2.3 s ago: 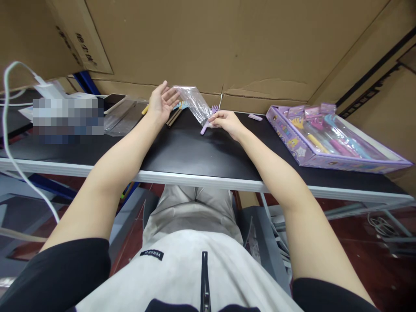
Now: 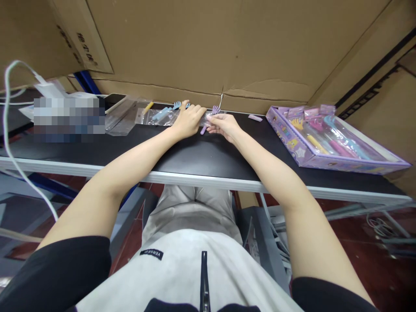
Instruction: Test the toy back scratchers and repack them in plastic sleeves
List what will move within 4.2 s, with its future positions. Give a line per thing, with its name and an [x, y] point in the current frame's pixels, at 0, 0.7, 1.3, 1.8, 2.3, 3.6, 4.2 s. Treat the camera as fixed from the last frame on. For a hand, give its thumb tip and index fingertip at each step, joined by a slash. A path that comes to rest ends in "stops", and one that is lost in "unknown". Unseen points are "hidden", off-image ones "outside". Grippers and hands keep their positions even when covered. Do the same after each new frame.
purple toy back scratcher: [209, 121] [209, 121] [209, 121] [209, 120] [208, 119] [220, 116] [214, 117]
clear plastic sleeve: [173, 116] [170, 114] [156, 109] [153, 110] [154, 110] [152, 110] [156, 112]
left hand: [201, 123]/[209, 112] [199, 119]/[202, 119] [179, 112]/[182, 110] [175, 115]/[179, 114] [176, 117]/[181, 117] [175, 117]/[179, 116] [179, 119]/[183, 117]
right hand: [199, 116]/[209, 120] [200, 121]/[213, 124] [204, 113]/[205, 120] [204, 126]/[205, 133] [213, 126]/[216, 124] [232, 116]/[237, 116] [227, 119]/[232, 118]

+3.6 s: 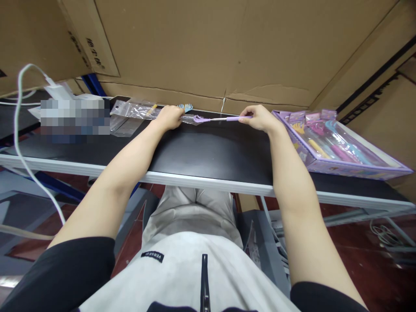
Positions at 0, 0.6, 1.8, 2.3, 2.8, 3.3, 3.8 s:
purple toy back scratcher: [222, 120] [217, 120] [190, 120] [184, 121] [198, 117] [210, 129] [209, 130]
clear plastic sleeve: [156, 113] [160, 114] [178, 119] [182, 120] [198, 117] [210, 130] [208, 132]
left hand: [178, 119]/[182, 119] [182, 121]/[186, 119] [192, 123]/[196, 123] [196, 124]/[201, 124] [204, 123]/[212, 123] [203, 136]/[208, 134] [197, 134]/[209, 133]
right hand: [234, 120]/[240, 120] [230, 123]/[234, 121] [208, 126]/[214, 122] [204, 126]/[211, 126] [204, 133]/[205, 135] [204, 137]/[207, 140] [207, 135]/[210, 138]

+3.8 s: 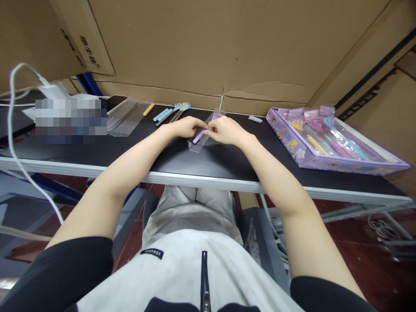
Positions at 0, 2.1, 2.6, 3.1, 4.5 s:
purple toy back scratcher: [207, 128] [196, 126] [197, 126] [196, 126] [192, 126]
clear plastic sleeve: [206, 130] [198, 125] [198, 125] [198, 126] [193, 126]
small purple label card: hidden [256, 117] [250, 112] [243, 105] [225, 116]
left hand: [195, 132]/[207, 132] [186, 127]/[190, 128] [188, 128]/[192, 127] [187, 128]/[192, 129] [184, 128]/[189, 128]
right hand: [205, 133]/[209, 136] [255, 121]/[263, 115] unknown

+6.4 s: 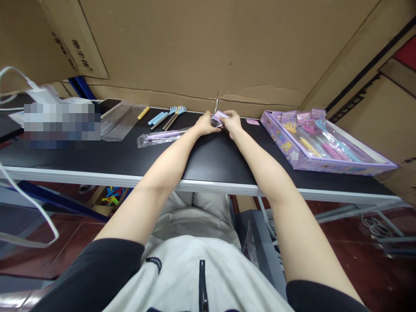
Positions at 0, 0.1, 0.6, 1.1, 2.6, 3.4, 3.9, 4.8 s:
purple toy back scratcher: [177, 133] [177, 134] [177, 133] [177, 133] [176, 133] [177, 133] [180, 132] [186, 130]
clear plastic sleeve: [177, 134] [177, 135] [177, 134] [177, 134] [176, 134] [177, 134] [180, 133] [187, 131]
left hand: [217, 133]/[214, 118] [217, 133]/[215, 119] [218, 133]/[215, 120] [219, 133]/[215, 119] [218, 131]/[217, 121] [219, 130]/[218, 119] [218, 131]/[215, 119] [214, 122]/[210, 120]

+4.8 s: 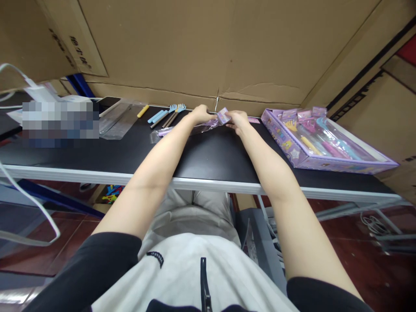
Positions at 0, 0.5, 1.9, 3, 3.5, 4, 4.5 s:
purple toy back scratcher: [186, 128] [193, 127] [200, 124] [236, 112] [308, 133] [303, 132] hidden
clear plastic sleeve: [187, 129] [194, 127] [201, 125] [236, 112] [308, 133] [303, 132] hidden
small purple label card: [224, 116] [228, 111] [196, 108] [214, 101] [291, 113] [289, 115] hidden
left hand: [215, 120]/[210, 118] [194, 125]/[193, 124] [203, 125]/[198, 121] [200, 123]/[203, 119] [202, 127]/[203, 126] [203, 126]/[203, 126] [166, 102]/[163, 100]
right hand: [224, 114]/[227, 113] [229, 108]/[231, 108] [208, 130]/[204, 124] [236, 119]/[231, 111] [308, 140]/[308, 129] [295, 145]/[298, 147] [251, 88]/[252, 86]

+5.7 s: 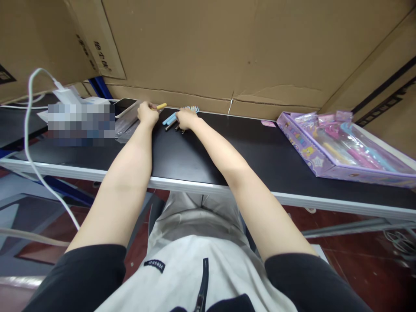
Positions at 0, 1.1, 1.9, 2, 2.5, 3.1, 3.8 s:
yellow handle grip: [159, 107] [152, 102] [197, 120] [198, 120] [202, 117] [205, 114] [201, 111]
metal scratcher shaft with yellow claw: [184, 120] [201, 87] [243, 126] [241, 128] [242, 126] [245, 124] [242, 119]
left hand: [160, 106]/[157, 111] [156, 103]/[158, 95] [194, 123]/[194, 116] [195, 123]/[194, 114] [196, 120]/[195, 110] [200, 116]/[200, 107] [197, 115]/[197, 111]
right hand: [181, 125]/[177, 121] [194, 77]/[194, 76] [224, 126]/[225, 123] [223, 129]/[223, 128] [221, 126]/[223, 127] [226, 125]/[226, 125] [229, 122]/[231, 118]

